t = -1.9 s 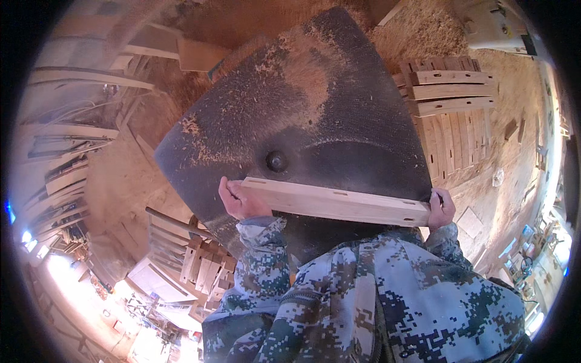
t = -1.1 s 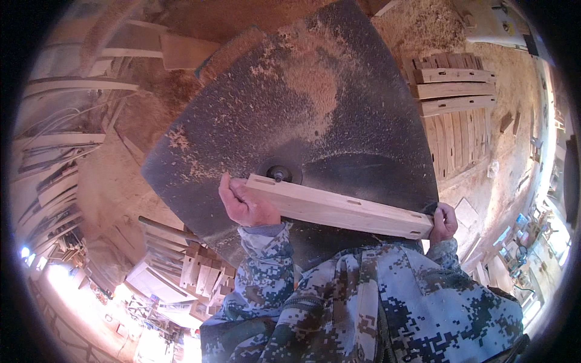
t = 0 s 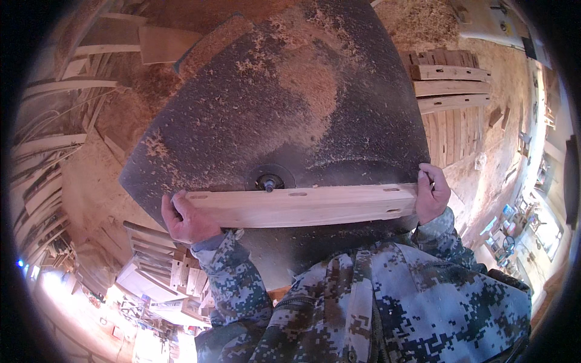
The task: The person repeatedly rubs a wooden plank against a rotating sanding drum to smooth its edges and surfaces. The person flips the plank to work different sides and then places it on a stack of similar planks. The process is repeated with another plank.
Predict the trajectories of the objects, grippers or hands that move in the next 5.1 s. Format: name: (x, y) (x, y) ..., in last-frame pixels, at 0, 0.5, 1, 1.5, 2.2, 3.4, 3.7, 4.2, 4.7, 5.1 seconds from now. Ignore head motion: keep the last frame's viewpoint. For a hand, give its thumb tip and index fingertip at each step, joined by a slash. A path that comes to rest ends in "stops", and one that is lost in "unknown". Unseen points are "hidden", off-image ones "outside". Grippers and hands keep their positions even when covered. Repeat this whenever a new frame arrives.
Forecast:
wooden plank with mortise slots: (300, 207) (294, 205) (291, 204) (285, 207) (287, 204) (271, 218) (274, 214) (292, 199) (266, 223) (260, 226)
left hand: (174, 195)/(167, 193) (170, 203)/(164, 201) (174, 206)/(170, 202) (173, 213)/(168, 211) (173, 210)/(169, 205) (180, 251)/(180, 246) (177, 244)/(172, 243) (179, 216)/(174, 213) (178, 252)/(174, 251) (175, 258)/(176, 254)
right hand: (423, 174)/(422, 166) (420, 163)/(417, 155) (413, 159)/(412, 150) (411, 153)/(410, 144) (414, 154)/(415, 142) (366, 143)/(357, 114) (379, 140)/(373, 113) (422, 144)/(424, 120) (363, 159)/(354, 130) (354, 158)/(343, 128)

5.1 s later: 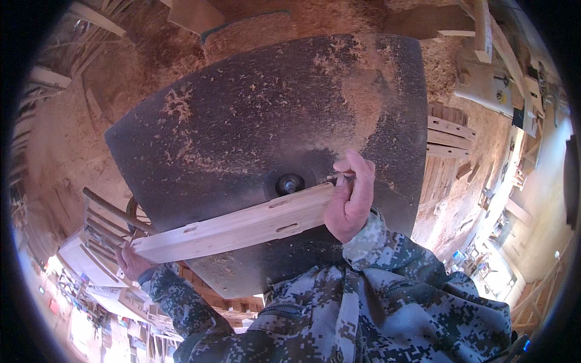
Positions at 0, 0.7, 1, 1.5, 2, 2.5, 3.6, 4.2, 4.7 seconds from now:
wooden plank with mortise slots: (227, 232) (220, 234) (202, 238) (231, 221) (227, 221) (220, 221) (189, 292) (220, 329) (266, 357)
left hand: (124, 245)/(125, 241) (127, 252)/(125, 249) (146, 262)/(138, 259) (135, 228)/(136, 225) (130, 228)/(133, 229) (116, 225)/(124, 226) (136, 322)/(120, 307) outside outside
right hand: (345, 182)/(347, 150) (316, 187)/(310, 156) (259, 202)/(239, 187) (338, 181)/(344, 159) (342, 171)/(350, 139) (346, 168)/(355, 135) (293, 248)/(282, 233) (306, 276)/(295, 267) (334, 292)/(328, 320)

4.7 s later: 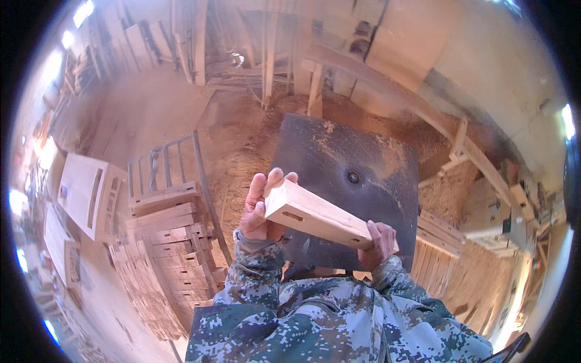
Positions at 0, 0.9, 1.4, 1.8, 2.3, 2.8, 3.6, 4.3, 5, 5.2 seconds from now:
wooden plank with mortise slots: (327, 220) (400, 276) (390, 248) (385, 215) (382, 213) (380, 214) (384, 210) (380, 208) (389, 213) (395, 227)
left hand: (260, 210)/(262, 172) (352, 290)/(359, 275) (380, 248)/(381, 244) (389, 228)/(383, 229) (386, 227)/(380, 228) (378, 228)/(372, 229) (388, 230)/(384, 228) (384, 227)/(379, 227) (377, 223)/(370, 224) (362, 240)/(363, 229)
right hand: (366, 240)/(370, 223) (384, 291)/(396, 274) (383, 293)/(397, 273) (382, 281)/(397, 262) (380, 282)/(392, 264) (376, 282)/(387, 263) (385, 279)/(394, 262) (380, 278)/(389, 261) (382, 273)/(386, 256) (380, 270)/(383, 254)

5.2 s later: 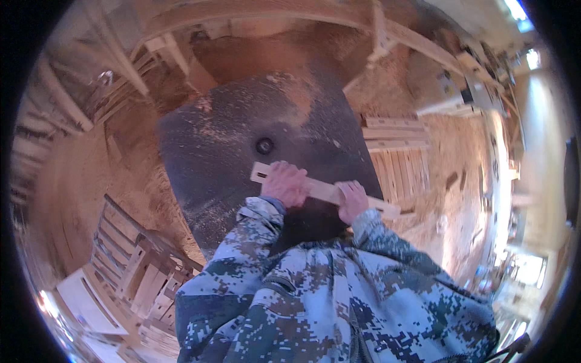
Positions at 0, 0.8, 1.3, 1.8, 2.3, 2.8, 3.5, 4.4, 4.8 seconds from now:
wooden plank with mortise slots: (324, 191) (328, 209) (363, 191) (383, 186) (389, 161) (386, 146) (395, 150) stops
left hand: (307, 188)/(302, 176) (270, 230)/(273, 210) (303, 231)/(298, 209) (329, 210)/(328, 185) (318, 247)/(313, 221) (322, 240)/(314, 215) (325, 217)/(324, 199) (229, 321)/(226, 327) (248, 325)/(249, 323)
right hand: (344, 202)/(337, 186) (332, 216)/(328, 203) (349, 198)/(348, 190) (369, 183)/(368, 182) (374, 167)/(375, 167) (379, 149)/(379, 146) (366, 204)/(364, 200) (326, 225)/(319, 216) (345, 224)/(342, 212)

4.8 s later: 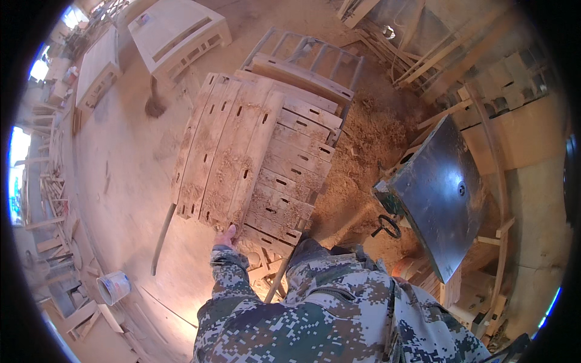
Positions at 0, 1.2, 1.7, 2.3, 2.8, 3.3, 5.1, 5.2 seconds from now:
wooden plank with mortise slots: (254, 162) (268, 145) (249, 142) (361, 142) (395, 207) (428, 233) (431, 245) (434, 240)
left hand: (230, 224)/(230, 224) (279, 180)/(256, 153) (261, 187)/(251, 164) (392, 216)/(383, 180) (365, 229)/(363, 208) (269, 235)/(262, 221) (458, 229)/(456, 226) (461, 224)/(459, 221)
right hand: (387, 282)/(391, 274) (369, 285)/(374, 277) (372, 283)/(375, 275) (378, 237)/(386, 216) (400, 260)/(404, 253) (441, 263)/(449, 260) (432, 268)/(446, 258) (434, 264)/(447, 254)

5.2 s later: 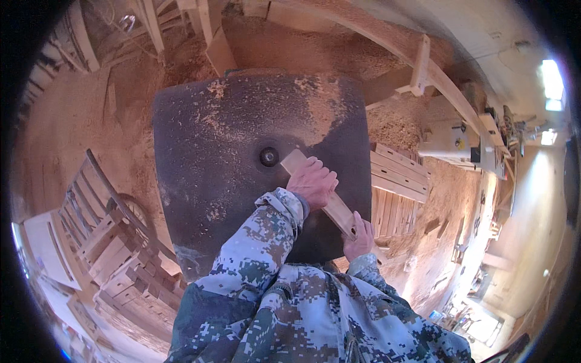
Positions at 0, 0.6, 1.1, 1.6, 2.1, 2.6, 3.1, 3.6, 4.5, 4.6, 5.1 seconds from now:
wooden plank with mortise slots: (329, 200) (321, 201) (318, 211) (327, 198) (319, 203) (325, 205) (324, 196) (315, 210) (321, 203) (318, 208) (304, 219)
left hand: (334, 184)/(328, 183) (323, 185)/(319, 184) (317, 196)/(317, 188) (328, 186)/(326, 180) (318, 187)/(317, 181) (328, 191)/(330, 178) (326, 182)/(323, 177) (312, 197)/(316, 183) (320, 190)/(322, 179) (314, 194)/(317, 181) (257, 182)/(249, 162)
right hand: (347, 236)/(355, 213) (340, 240)/(349, 216) (337, 248)/(345, 221) (343, 234)/(353, 210) (339, 236)/(346, 213) (346, 239)/(354, 211) (343, 233)/(351, 210) (336, 244)/(341, 217) (340, 237)/(348, 213) (338, 238)/(345, 214) (352, 257)/(363, 237)

